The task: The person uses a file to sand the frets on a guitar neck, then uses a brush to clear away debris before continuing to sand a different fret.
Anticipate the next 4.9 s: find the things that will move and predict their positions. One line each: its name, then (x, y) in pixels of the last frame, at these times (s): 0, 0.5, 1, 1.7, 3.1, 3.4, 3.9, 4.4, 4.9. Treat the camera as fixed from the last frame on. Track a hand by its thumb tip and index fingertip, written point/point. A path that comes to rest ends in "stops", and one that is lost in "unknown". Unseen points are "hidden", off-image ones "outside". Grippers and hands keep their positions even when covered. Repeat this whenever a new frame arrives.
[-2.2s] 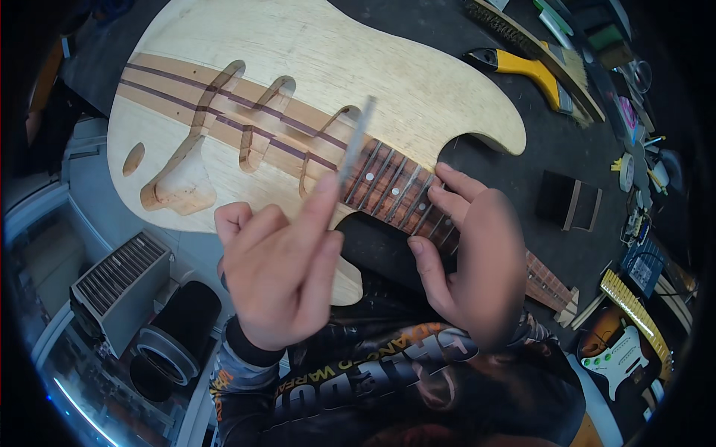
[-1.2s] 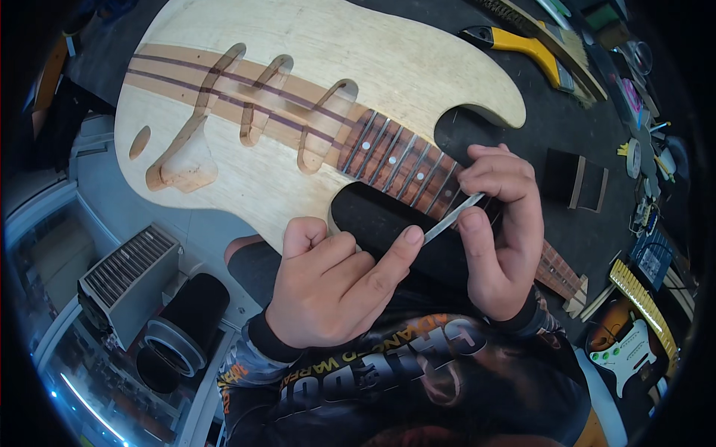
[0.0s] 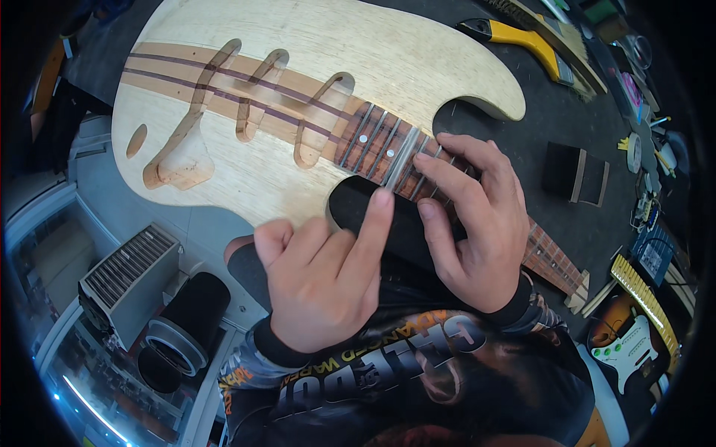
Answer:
small file with thin black and yellow handle: (392, 183) (407, 151) (378, 204) (380, 202) (162, 238) (207, 223) (236, 207) stops
wide yellow paintbrush: (533, 45) (533, 45) (533, 45) (533, 45) (533, 45) (518, 30) outside outside (571, 86)
left hand: (357, 243)/(379, 188) (369, 216)/(397, 158) (354, 250)/(375, 197) (351, 248)/(372, 196) (172, 248)/(148, 223) (212, 228)/(201, 217) (238, 210)/(234, 201) stops
right hand: (427, 202)/(421, 159) (426, 202)/(423, 156) (426, 204)/(424, 158) (426, 202)/(429, 162) (494, 139)/(498, 85) (538, 28)/outside (540, 11)/outside unknown

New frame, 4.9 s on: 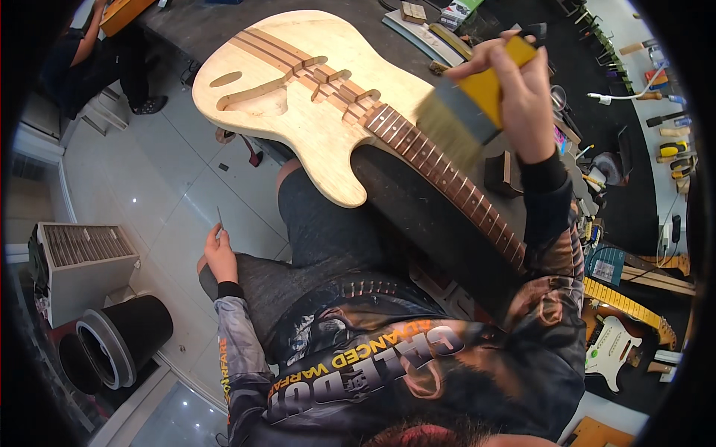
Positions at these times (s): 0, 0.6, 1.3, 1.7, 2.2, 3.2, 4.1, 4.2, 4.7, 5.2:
small file with thin black and yellow handle: (222, 226) (224, 228) (247, 229) (252, 242) hidden hidden hidden hidden (196, 220) (428, 138)
wide yellow paintbrush: (481, 92) (461, 75) (485, 103) (495, 133) stops
left hand: (223, 227)/(220, 220) (223, 229)/(219, 221) (247, 228)/(243, 224) (252, 238)/(246, 241) (257, 247)/(255, 239) (259, 276)/(254, 269) (260, 240)/(256, 235) (254, 232)/(254, 232) (192, 212)/(200, 211) (416, 139)/(431, 131)
right hand: (490, 47)/(495, 36) (469, 35)/(472, 25) (479, 101)/(478, 83) (419, 255)/(407, 238) (406, 262)/(400, 249) (409, 259)/(402, 241) (403, 237)/(394, 231) (415, 242)/(401, 236) (639, 125)/(641, 119) (653, 129)/(658, 147)

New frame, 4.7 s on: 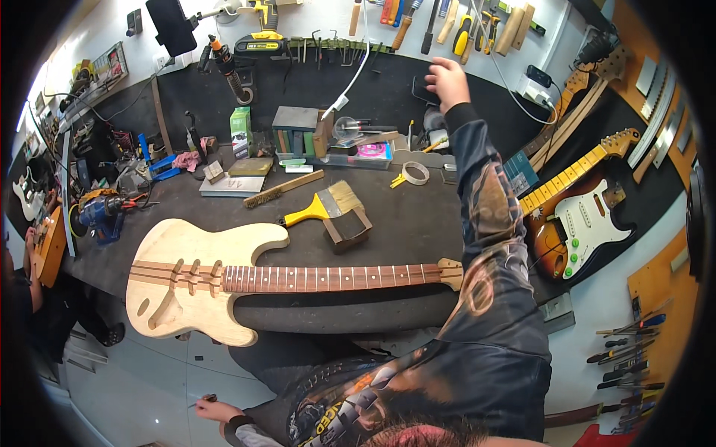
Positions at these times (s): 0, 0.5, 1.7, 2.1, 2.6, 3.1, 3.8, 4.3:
small file with thin black and yellow handle: (201, 402) (261, 269) (318, 257) stops
large file with thick yellow and black handle: (465, 29) (468, 33) (229, 278) (249, 348) (255, 350) (258, 356) (258, 354) (259, 348)
left hand: (194, 398)/(200, 395) (255, 276)/(254, 267) (287, 306)/(245, 268) (265, 386)/(241, 352) (268, 384)/(247, 347) stops
right hand: (430, 63)/(429, 55) (451, 45)/(470, 50) (296, 347)/(292, 326) (284, 323)/(257, 301) stops

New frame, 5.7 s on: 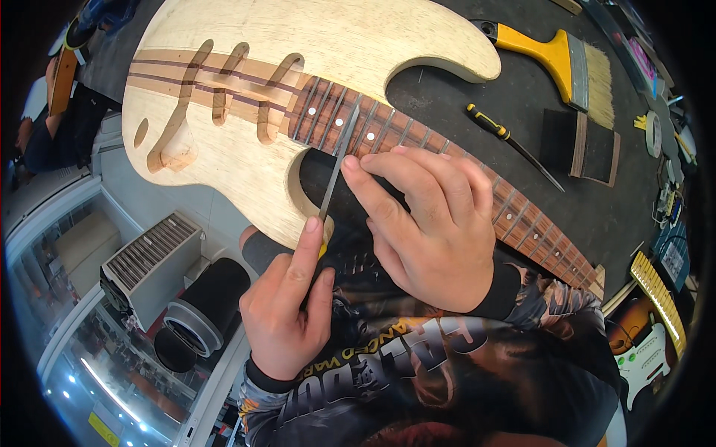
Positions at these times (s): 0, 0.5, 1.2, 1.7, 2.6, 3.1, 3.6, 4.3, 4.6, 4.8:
large file with thick yellow and black handle: (327, 203) (328, 203) (292, 215) (321, 224) (303, 229) (313, 227) stops
left hand: (325, 269)/(315, 214) (325, 266)/(317, 207) (305, 267)/(270, 221) (312, 283)/(300, 240) (305, 277)/(287, 238) (310, 275)/(299, 237) (310, 277)/(302, 239) stops

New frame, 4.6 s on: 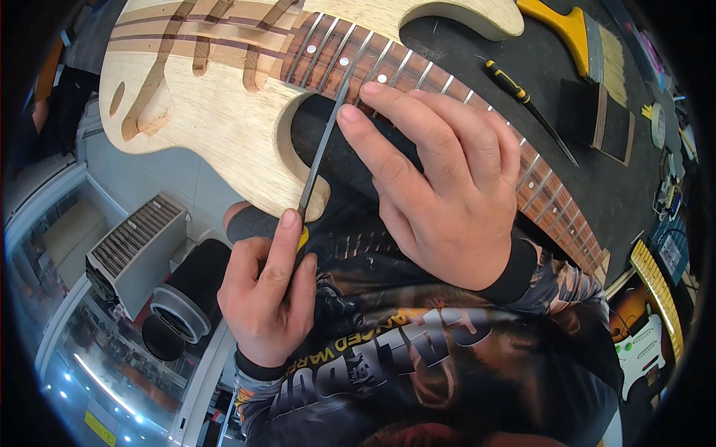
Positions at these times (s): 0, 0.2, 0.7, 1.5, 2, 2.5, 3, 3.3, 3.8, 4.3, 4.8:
large file with thick yellow and black handle: (305, 198) (305, 201) (308, 189) (320, 160) (298, 177) (297, 189) (297, 183) (296, 187) (298, 180) (298, 179) (300, 171)
left hand: (302, 255)/(295, 207) (301, 259)/(295, 210) (302, 253)/(297, 200) (312, 230)/(309, 163) (293, 240)/(283, 186) (287, 255)/(279, 204) (293, 247)/(284, 193) (289, 250)/(282, 199) (292, 246)/(283, 192) (293, 244)/(285, 190) (293, 241)/(287, 183)
right hand: (402, 166)/(344, 112) (403, 167)/(345, 112) (403, 166)/(346, 112) (399, 171)/(351, 109) (400, 170)/(346, 100) (391, 162)/(329, 102) (392, 157)/(332, 100) stops

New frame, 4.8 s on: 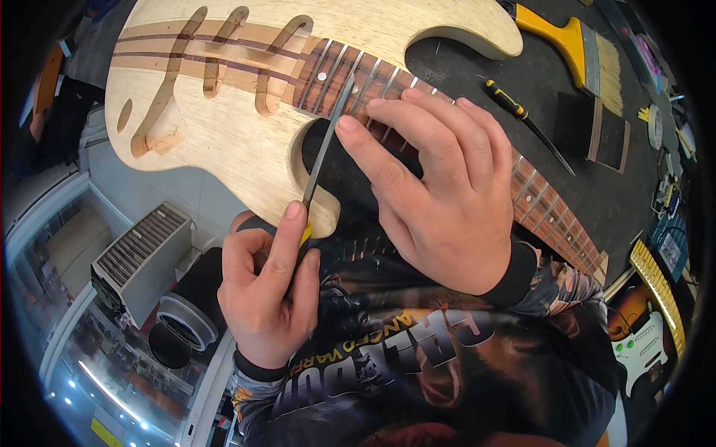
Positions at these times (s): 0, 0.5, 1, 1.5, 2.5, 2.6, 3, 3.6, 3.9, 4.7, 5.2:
large file with thick yellow and black handle: (310, 188) (310, 187) (317, 168) (303, 176) (314, 210) (314, 214) (312, 209) (313, 206) (318, 194) (325, 182) (321, 183)
left hand: (304, 254)/(298, 201) (302, 253)/(298, 199) (306, 240)/(305, 183) (301, 238)/(282, 176) (296, 274)/(294, 217) (296, 276)/(295, 217) (291, 271)/(293, 212) (295, 265)/(297, 206) (299, 259)/(301, 198) (305, 253)/(308, 183) (303, 251)/(307, 180)
right hand: (397, 170)/(342, 122) (398, 173)/(341, 124) (398, 173)/(344, 122) (398, 183)/(350, 122) (412, 179)/(355, 129) (412, 183)/(354, 131) (400, 184)/(354, 125) (407, 181)/(352, 125) (406, 180)/(355, 122) (405, 180)/(358, 123) unknown

